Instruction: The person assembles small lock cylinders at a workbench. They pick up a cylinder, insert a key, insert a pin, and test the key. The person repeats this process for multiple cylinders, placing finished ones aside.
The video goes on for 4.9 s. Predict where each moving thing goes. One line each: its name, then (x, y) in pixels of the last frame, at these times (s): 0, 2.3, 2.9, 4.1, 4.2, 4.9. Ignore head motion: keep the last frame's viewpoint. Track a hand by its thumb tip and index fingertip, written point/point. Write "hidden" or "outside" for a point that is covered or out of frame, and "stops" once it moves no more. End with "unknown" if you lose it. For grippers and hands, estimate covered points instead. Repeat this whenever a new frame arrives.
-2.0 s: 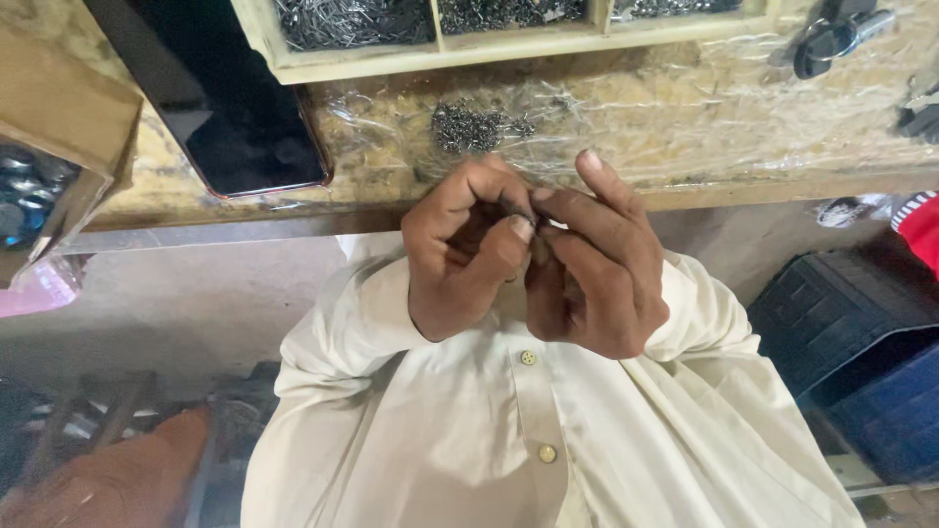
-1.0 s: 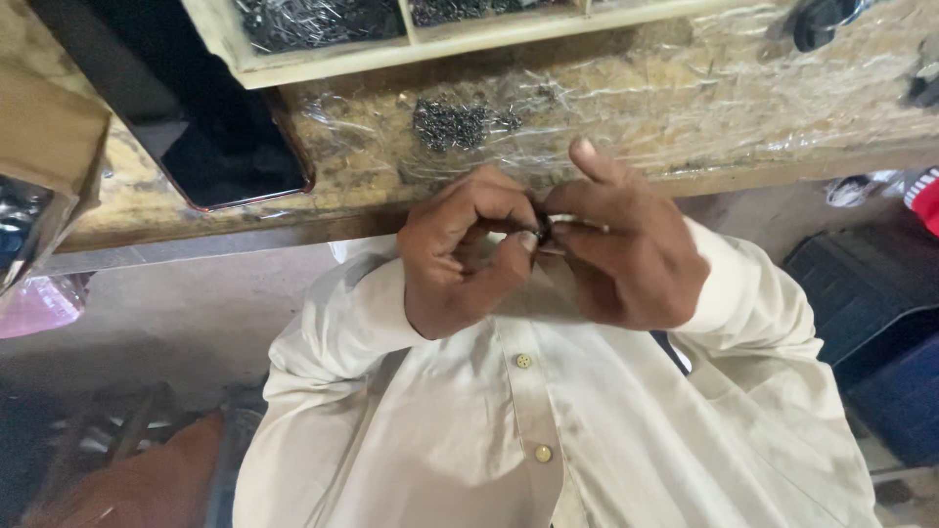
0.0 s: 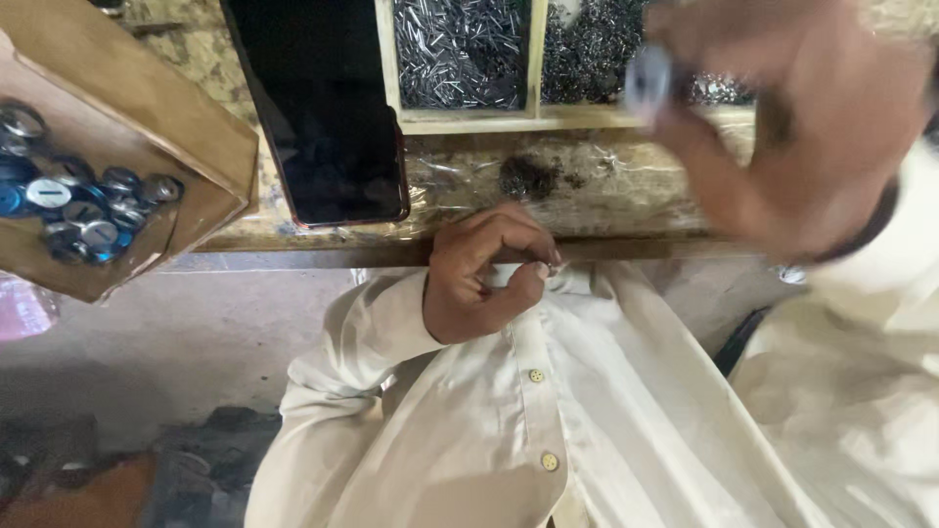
small metal lock cylinder: (549, 267) hidden (541, 253) (558, 319) (550, 304) (565, 286)
round silver lock cap: (647, 79) hidden (542, 250) hidden hidden hidden
round blue lock cap: hidden hidden (584, 258) (571, 325) (563, 307) hidden
left hand: (538, 268)/(542, 256) (548, 294)/(560, 283) (534, 262)/(542, 253) (572, 323)/(584, 297) (568, 308)/(579, 283) (552, 286)/(563, 265)

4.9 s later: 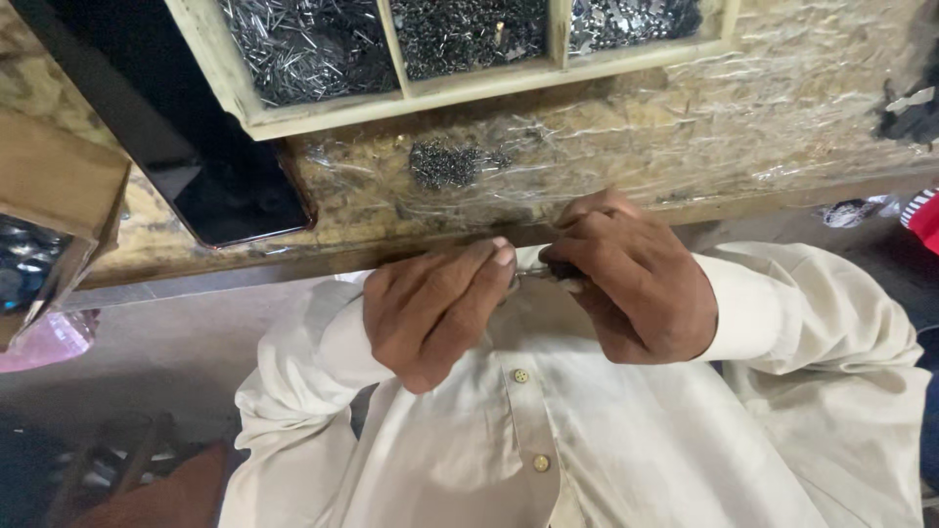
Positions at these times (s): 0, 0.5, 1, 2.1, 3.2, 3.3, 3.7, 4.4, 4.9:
small metal lock cylinder: hidden hidden hidden hidden hidden (550, 328) (497, 277) (519, 279) (534, 277)
left hand: (505, 273)/(506, 251) (518, 304)/(483, 218) (523, 284)/(498, 233) (518, 274)/(528, 266) (543, 334)/(550, 313) (548, 336)/(553, 319) (500, 291)/(481, 281) (516, 285)/(515, 274) (519, 287)/(519, 278)
right hand: (601, 272)/(587, 253) (792, 3)/outside (700, 42)/(668, 23) (627, 243)/(648, 219) (574, 370)/(570, 346) (547, 326)/(542, 300) (568, 205)/(575, 205) (587, 285)/(574, 272) (557, 258)/(556, 252)

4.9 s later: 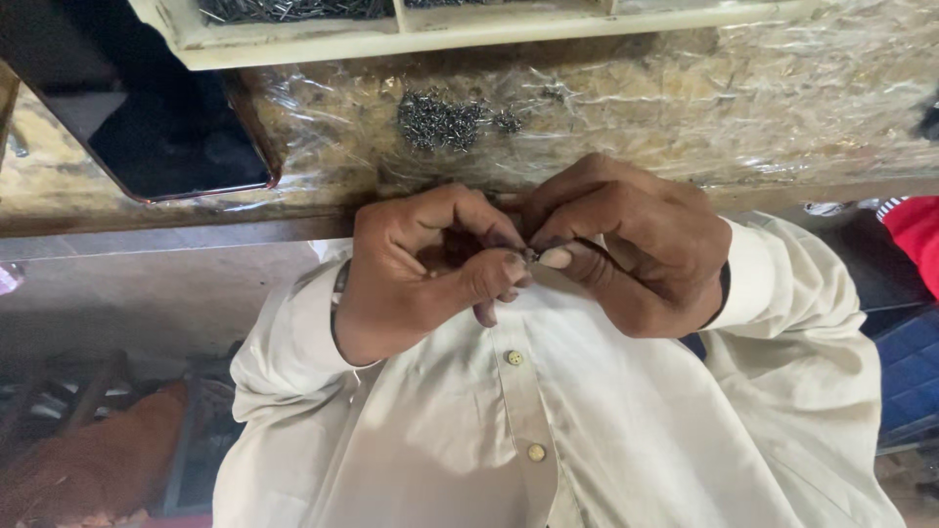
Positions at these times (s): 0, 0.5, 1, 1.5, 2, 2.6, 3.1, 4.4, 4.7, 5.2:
small metal lock cylinder: (528, 257) (471, 214) (484, 207) (481, 197) (483, 185) (483, 189) (469, 215) (484, 249) (456, 252) (465, 223)
tiny metal pin: hidden hidden hidden outside outside outside (525, 244) hidden hidden hidden
left hand: (509, 266)/(510, 255) (475, 221)/(467, 201) (483, 219)/(476, 203) (481, 208)/(470, 188) (480, 196)/(474, 180) (478, 198)/(475, 181) (454, 227)/(455, 218) (474, 250)/(480, 237) (458, 251)/(462, 238) (468, 226)/(462, 208)
right hand: (555, 238)/(556, 233) (456, 21)/outside outside outside outside outside (579, 239)/(590, 256) outside (636, 341)/(627, 348) (460, 16)/outside

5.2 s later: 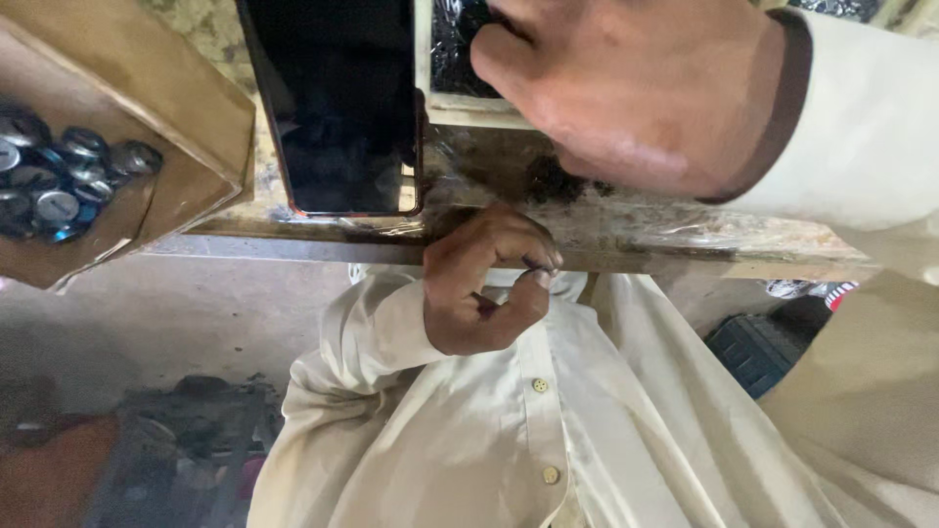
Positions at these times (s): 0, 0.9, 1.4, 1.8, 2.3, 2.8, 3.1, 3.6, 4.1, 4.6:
small metal lock cylinder: (540, 270) (532, 268) (563, 277) (532, 301) (540, 300) (507, 314) (548, 308) (567, 314) (570, 302) (575, 313)
left hand: (539, 273)/(542, 257) (534, 269)/(538, 258) (545, 283)/(546, 281) (526, 301)/(532, 289) (532, 297)/(534, 284) (517, 307)/(522, 296) (550, 309)/(550, 295) (557, 311)/(563, 303) (561, 311)/(557, 297) (561, 319)/(557, 304)
right hand: (564, 112)/(538, 70) (640, 261)/(714, 239) (607, 287)/(616, 281) (719, 217)/(734, 203) (616, 241)/(626, 193) (659, 248)/(676, 257) (653, 247)/(673, 245) (637, 320)/(643, 302) (597, 304)/(599, 294) (600, 307)/(600, 303)

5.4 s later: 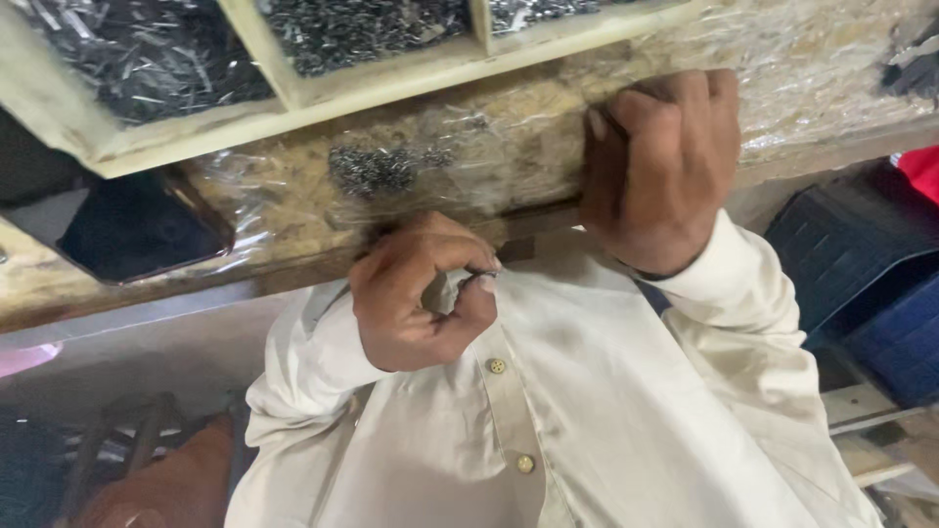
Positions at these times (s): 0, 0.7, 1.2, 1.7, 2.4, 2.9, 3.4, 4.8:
small metal lock cylinder: (486, 274) (470, 279) (476, 277) (453, 288) (468, 284) (483, 267) (463, 261) (432, 236)
left hand: (480, 272)/(479, 260) (474, 278)/(468, 263) (480, 276)/(475, 263) (448, 292)/(451, 286) (460, 283)/(460, 278) (474, 273)/(468, 264) (463, 265)/(463, 258) (435, 240)/(434, 227)
right hand: (602, 127)/(601, 102) (600, 162)/(611, 137) (605, 151)/(606, 121) (581, 229)/(581, 234) (533, 279)/(536, 275) (503, 263)/(516, 249) (472, 238)/(479, 214) (373, 79)/(322, 24)

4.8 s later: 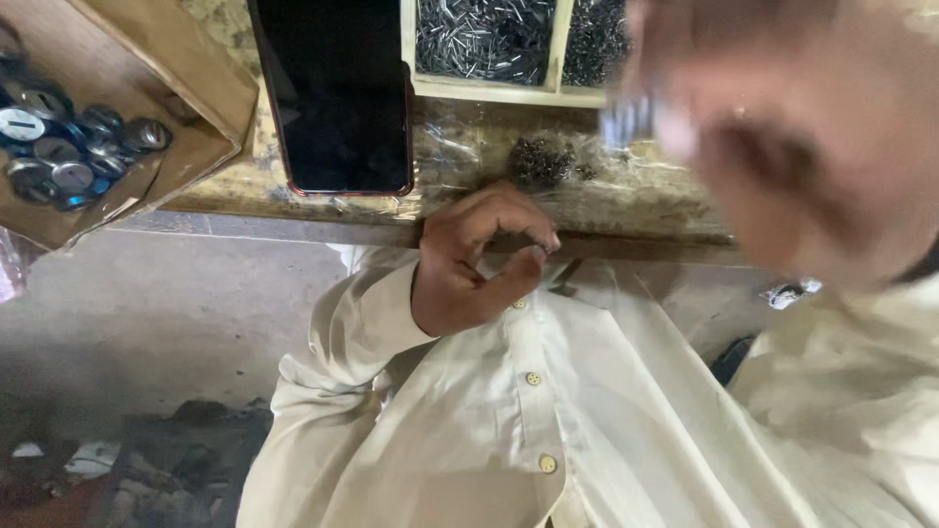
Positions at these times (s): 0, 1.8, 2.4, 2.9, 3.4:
small metal lock cylinder: (541, 249) (552, 311) (584, 287) (572, 265) hidden
round silver lock cap: (627, 120) (560, 319) (592, 288) hidden hidden
left hand: (541, 254)/(547, 242) (560, 319)/(571, 304) (563, 303)/(569, 294) (557, 273)/(562, 258) (550, 260)/(555, 251)

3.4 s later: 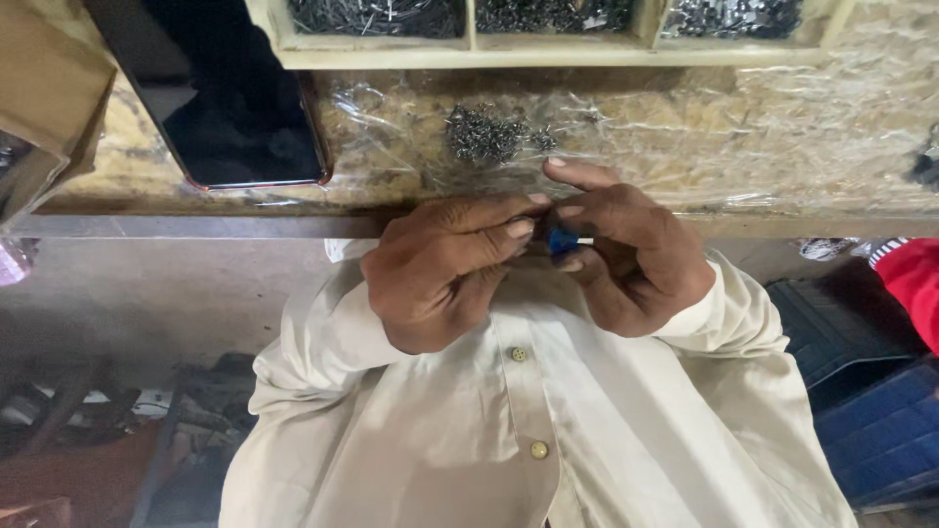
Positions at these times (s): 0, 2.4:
round blue lock cap: (562, 241) (528, 248)
left hand: (519, 235)/(516, 229) (532, 263)/(544, 221)
right hand: (584, 248)/(594, 219) (834, 14)/outside

